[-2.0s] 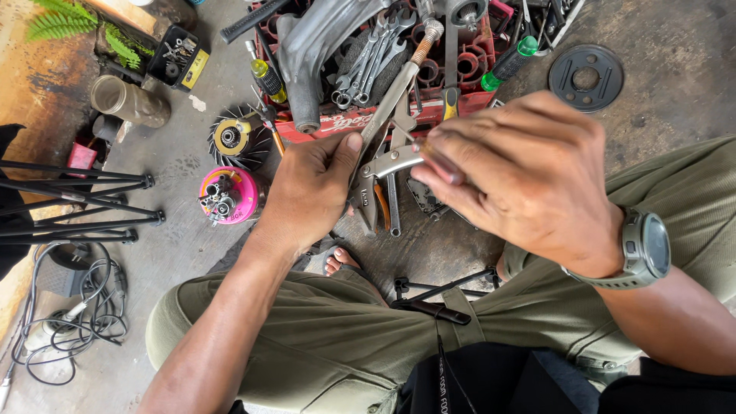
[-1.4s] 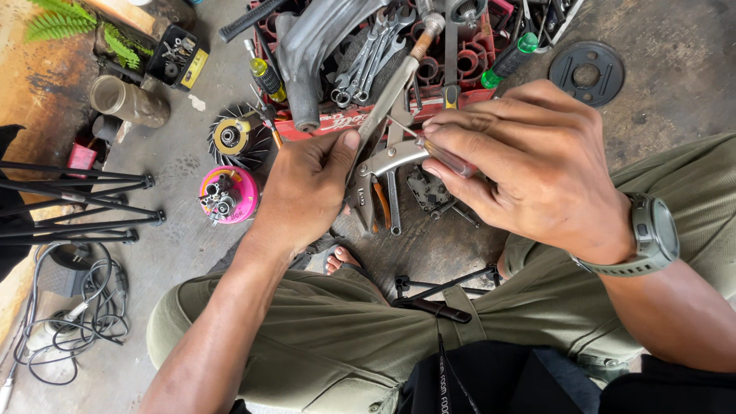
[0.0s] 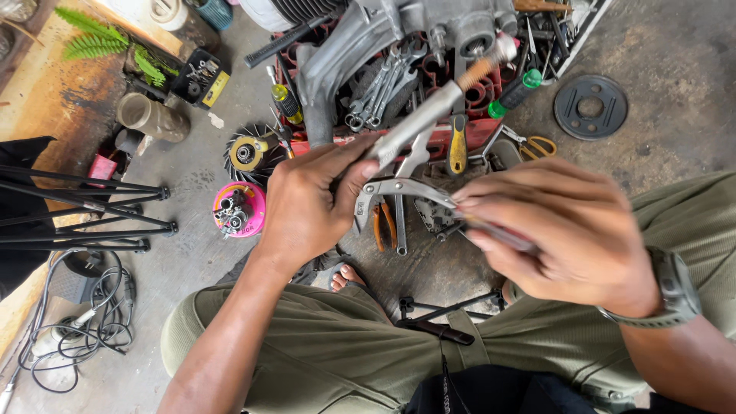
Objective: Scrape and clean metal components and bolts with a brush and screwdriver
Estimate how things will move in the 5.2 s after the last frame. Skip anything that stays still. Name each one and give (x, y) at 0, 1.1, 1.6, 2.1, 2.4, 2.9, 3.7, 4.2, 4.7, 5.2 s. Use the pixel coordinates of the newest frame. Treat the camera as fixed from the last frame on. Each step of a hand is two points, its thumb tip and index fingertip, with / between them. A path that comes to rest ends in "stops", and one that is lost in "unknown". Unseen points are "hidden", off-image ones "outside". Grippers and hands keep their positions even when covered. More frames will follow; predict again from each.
red-handled screwdriver: (483, 224) (509, 155) (551, 215) (513, 165) (452, 159) (534, 124) (554, 112) (566, 84) (556, 57) (552, 51)
rusty adjusting bolt: (483, 64) (496, 112) (547, 128) (517, 107) (483, 88) (455, 61) (467, 63) (473, 68) (477, 73) (492, 84)
left hand: (372, 164)/(380, 135) (372, 190)/(343, 214) (390, 205)/(358, 229) (378, 193)/(344, 198) (365, 187)/(361, 156) (352, 167)/(370, 149) (356, 168)/(376, 151) (359, 171)/(379, 154) (363, 172)/(383, 154) (370, 182)/(393, 167)
right hand: (467, 234)/(471, 211) (508, 181)/(526, 135) (565, 238)/(577, 205) (519, 185)/(525, 164) (462, 176)/(455, 158) (574, 291)/(567, 137) (507, 193)/(588, 118) (513, 165)/(592, 92) (501, 129)/(569, 55) (502, 138)/(569, 48)

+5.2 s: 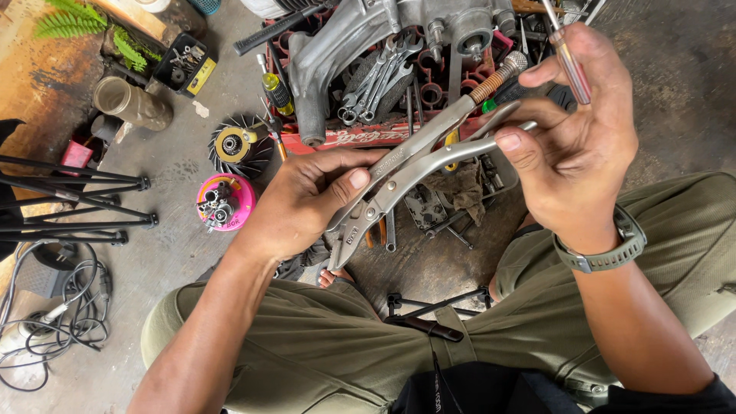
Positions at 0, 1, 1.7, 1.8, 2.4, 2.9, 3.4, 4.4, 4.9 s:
silver locking pliers: (400, 170) (412, 171) (390, 169) (389, 169) (392, 173) (389, 204) (381, 213) (387, 207) (373, 191)
red-handled screwdriver: (561, 44) (562, 40) (643, 98) (631, 115) (606, 141) hidden hidden hidden hidden
rusty adjusting bolt: (497, 77) (518, 89) (480, 58) (470, 55) (482, 49) (513, 118) (501, 157) (451, 169) (435, 138)
left hand: (368, 175)/(390, 160) (374, 181)/(398, 163) (361, 161)/(378, 144) (359, 158)/(378, 142) (358, 158)/(380, 142) (365, 184)/(384, 172) (364, 192)/(385, 187) (401, 212)/(384, 200) (379, 188)/(373, 172)
right hand: (506, 133)/(579, 41) (526, 145)/(583, 24) (519, 211)/(667, 104) (504, 237)/(635, 132) (477, 317)/(637, 170) (537, 118)/(503, 133) (507, 161)/(497, 160) (449, 170)/(445, 169) (503, 169)/(515, 154)

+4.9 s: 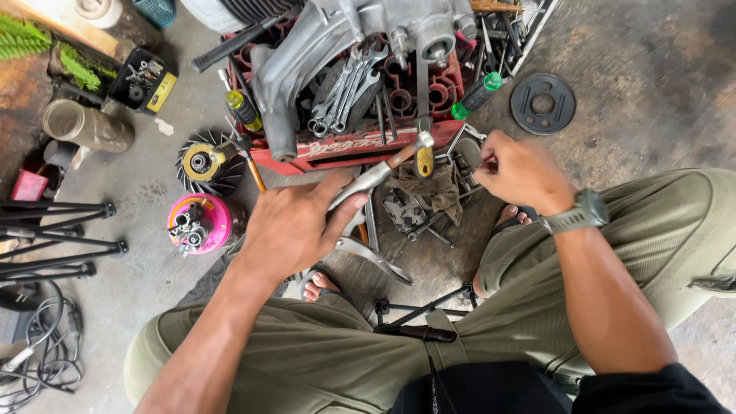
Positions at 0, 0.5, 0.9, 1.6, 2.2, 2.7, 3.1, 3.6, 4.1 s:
silver locking pliers: (351, 207) (317, 186) (327, 202) (345, 238) (339, 246) (338, 247) (340, 250) (333, 251) (333, 256)
rusty adjusting bolt: (409, 149) (364, 117) (380, 135) (420, 172) (422, 175) (421, 168) (427, 174) (434, 185) (435, 185)
left hand: (357, 204)/(349, 187) (316, 179)/(308, 166) (329, 188)/(321, 177) (357, 199)/(366, 206) (362, 203)/(344, 236) (359, 200)/(345, 237) (362, 205)/(352, 238) (367, 212)/(367, 237) (364, 216)/(372, 226)
right hand: (479, 171)/(488, 156) (465, 109)/(474, 92) (450, 119)/(450, 108) (419, 160)/(422, 183) (433, 167)/(438, 172) (442, 160)/(442, 165) (441, 175)/(430, 166) (449, 183)/(441, 176) (457, 186)/(434, 173)

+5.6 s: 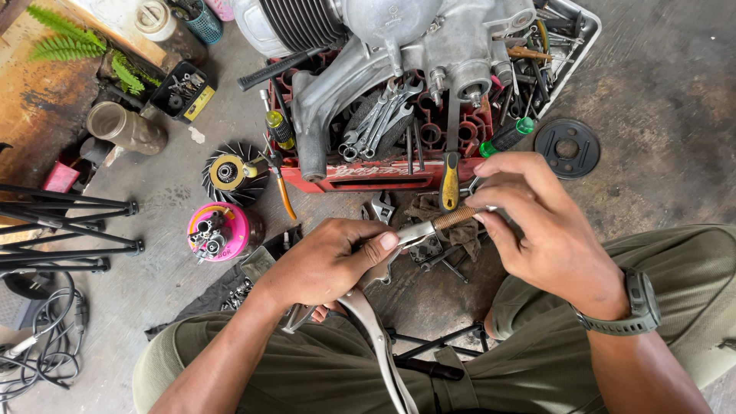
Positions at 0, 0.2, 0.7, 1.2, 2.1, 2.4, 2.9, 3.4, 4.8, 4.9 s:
silver locking pliers: (366, 282) (368, 281) (361, 296) (411, 301) (380, 227) (371, 210) (375, 221) (360, 219) (375, 222) (374, 222)
rusty adjusting bolt: (462, 214) (466, 208) (499, 205) (493, 239) (538, 147) (520, 160) (452, 129) (404, 127) hidden hidden
left hand: (397, 238)/(384, 264) (398, 238)/(385, 265) (393, 268)/(415, 279) (424, 303)/(434, 273) (382, 224)/(364, 204) (368, 204)/(353, 199) (356, 216)/(355, 207) (349, 216)/(347, 205) (352, 219)/(358, 213) (351, 220)/(357, 215)
right hand: (482, 212)/(473, 207) (493, 197)/(489, 198) (517, 215)/(519, 193) (512, 255)/(512, 225) (550, 154)/(553, 143) (533, 168)/(536, 162) (461, 136)/(466, 126) (414, 124)/(409, 114) (495, 225)/(500, 222) (495, 221)/(499, 225)

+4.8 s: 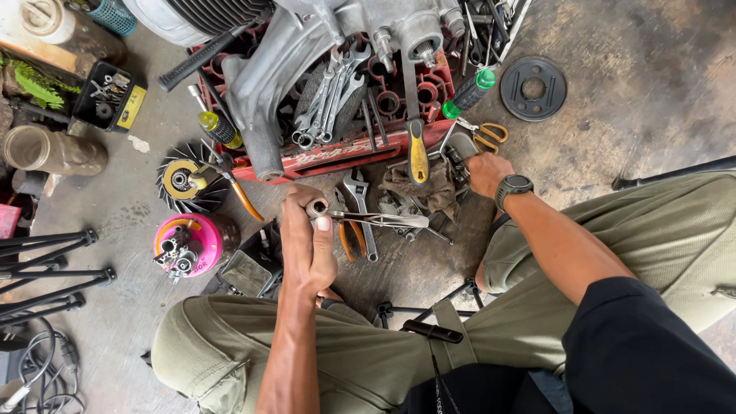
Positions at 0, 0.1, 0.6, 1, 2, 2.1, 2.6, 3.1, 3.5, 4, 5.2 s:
silver locking pliers: (345, 215) (344, 214) (353, 236) (351, 256) (338, 292) (334, 301) (333, 280) (329, 250) (335, 231) (346, 227) (342, 267)
dirty brown rag: (428, 189) (428, 189) (428, 189) (428, 189) (428, 189) (428, 189) (428, 189) (428, 189) (484, 138) (482, 147) (464, 175)
left hand: (318, 217)/(325, 208) (317, 219)/(324, 209) (335, 241)/(340, 221) (361, 273)/(358, 246) (346, 312)/(356, 275) (337, 323)/(349, 281) (334, 306)/(341, 267) (332, 266)/(335, 237) (337, 241)/(343, 219) (348, 236)/(358, 213) (354, 286)/(366, 251)
right hand: (474, 180)/(479, 176) (473, 176)/(478, 178) (467, 175)/(470, 176) (465, 180)/(472, 172) (451, 156)/(461, 151) (447, 161)/(461, 160) (454, 155)/(457, 155) (429, 188)/(433, 155) (503, 133)/(504, 130) (446, 176)/(442, 161) (432, 190)/(424, 178)

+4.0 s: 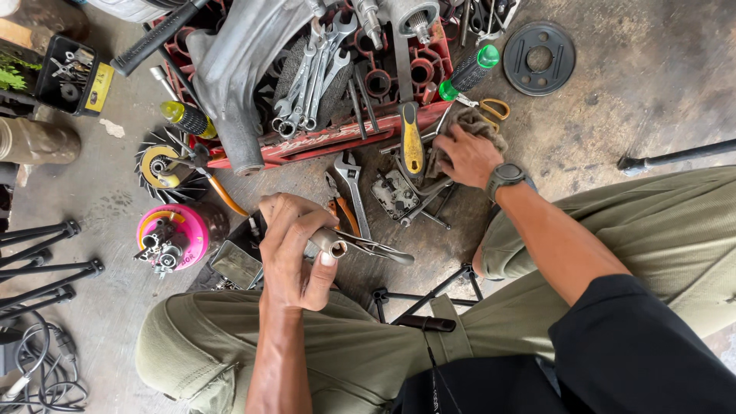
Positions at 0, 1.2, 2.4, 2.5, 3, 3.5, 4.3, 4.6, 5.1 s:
silver locking pliers: (328, 240) (322, 293) (332, 281) (329, 276) (323, 266) (315, 257) (309, 259) (316, 258) (315, 263)
dirty brown rag: (481, 130) (462, 164) stops
small dark wire brush: hidden hidden (397, 271) (394, 262) (386, 248) (379, 233) (377, 249) (386, 243) (382, 238)
left hand: (329, 253)/(341, 223) (335, 317)/(349, 272) (352, 299)/(361, 254) (351, 288)/(361, 250) (348, 272)/(352, 242) (351, 257)/(349, 230) (352, 263)/(347, 237) (362, 257)/(354, 229) (358, 257)/(349, 234)
right hand: (442, 160)/(438, 144) (427, 176)/(418, 162) (424, 283)/(396, 262) (422, 275)/(389, 255) (413, 262)/(378, 244) (404, 247)/(380, 236) (400, 270)/(363, 258) (400, 277)/(381, 269) (404, 254)/(371, 246)

